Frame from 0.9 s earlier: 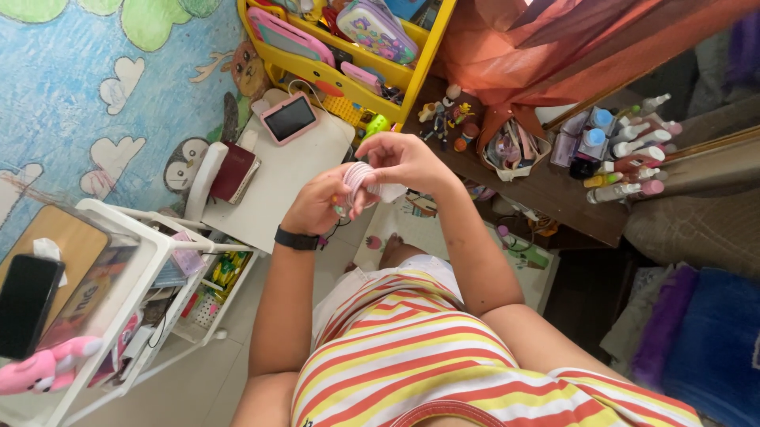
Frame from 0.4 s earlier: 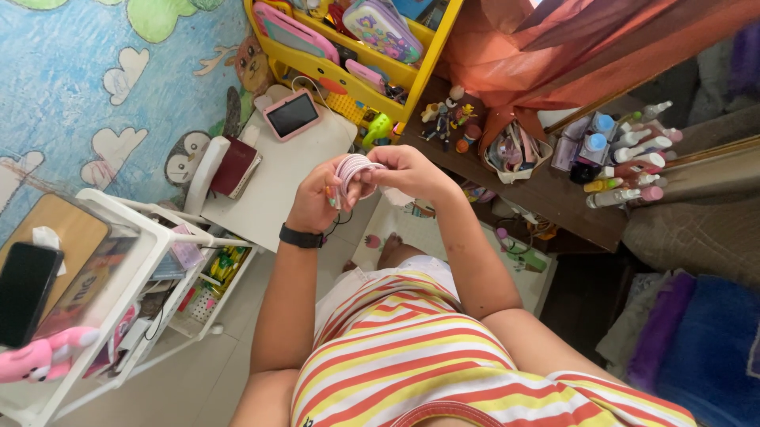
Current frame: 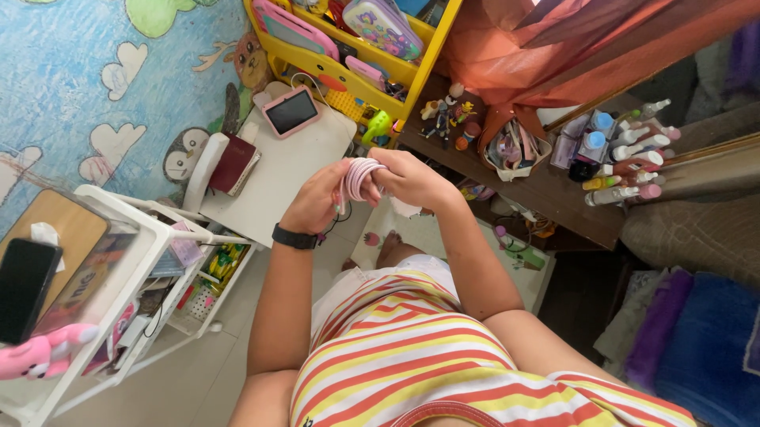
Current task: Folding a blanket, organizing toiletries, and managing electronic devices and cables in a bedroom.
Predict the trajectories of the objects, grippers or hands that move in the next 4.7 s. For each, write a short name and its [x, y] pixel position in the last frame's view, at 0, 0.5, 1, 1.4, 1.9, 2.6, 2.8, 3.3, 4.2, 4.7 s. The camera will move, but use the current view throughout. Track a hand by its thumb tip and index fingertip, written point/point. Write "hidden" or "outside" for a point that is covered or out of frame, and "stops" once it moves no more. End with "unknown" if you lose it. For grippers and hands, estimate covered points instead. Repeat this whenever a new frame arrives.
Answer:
coiled pale pink charger cable with plug: [357, 177] [343, 198] [302, 206] [264, 216] [245, 240] [160, 328] [146, 346] [114, 367] [107, 368] [110, 373]
pink teddy bear: [40, 353] [40, 353] [40, 353] [40, 353] [40, 353] [40, 353] [40, 353] [60, 329] outside [32, 352]
left hand: [343, 159]/[368, 181] [334, 173]/[360, 198] [287, 182]/[300, 205] [243, 202]/[271, 220] [223, 234]/[255, 248] [142, 330]/[176, 336] [119, 347]/[152, 358] [93, 360]/[118, 378] [85, 362]/[109, 382] [89, 368]/[115, 381]
right hand: [375, 171]/[378, 175] [353, 190]/[359, 193] [297, 196]/[275, 186] [270, 212]/[236, 215] [249, 238]/[221, 244] [167, 322]/[140, 314] [146, 324]/[119, 322] [118, 316]/[104, 296] [110, 318]/[79, 307] [118, 291]/[82, 294]

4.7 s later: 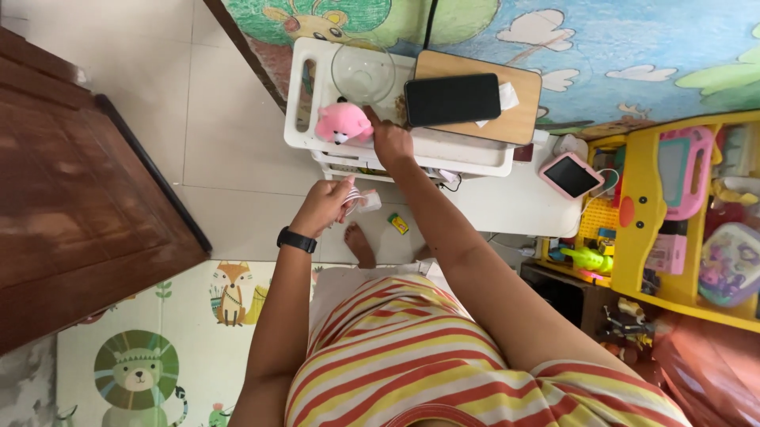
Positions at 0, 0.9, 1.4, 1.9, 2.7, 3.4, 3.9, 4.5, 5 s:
coiled pale pink charger cable with plug: [354, 197] [360, 186] [397, 197] [441, 213] [500, 220] [557, 244] [581, 252] [570, 239] [587, 241]
pink teddy bear: [344, 123] [304, 176] stops
small white cable tie: hidden [373, 124] [416, 196] [455, 207] [521, 226] hidden hidden [566, 250] [571, 236]
left hand: [352, 178]/[348, 204] [356, 166]/[357, 196] [390, 166]/[391, 202] [431, 174]/[427, 211] [499, 188]/[483, 227] [565, 222]/[542, 252] [593, 233]/[580, 238] [569, 213]/[561, 221] [585, 213]/[574, 222]
right hand: [378, 131]/[366, 104] [381, 131]/[384, 127] [428, 197]/[432, 191] [458, 228]/[466, 230] [500, 231]/[516, 235] [553, 242]/[583, 237] [574, 244]/[609, 249] [581, 272]/[606, 266] [581, 282]/[632, 259]

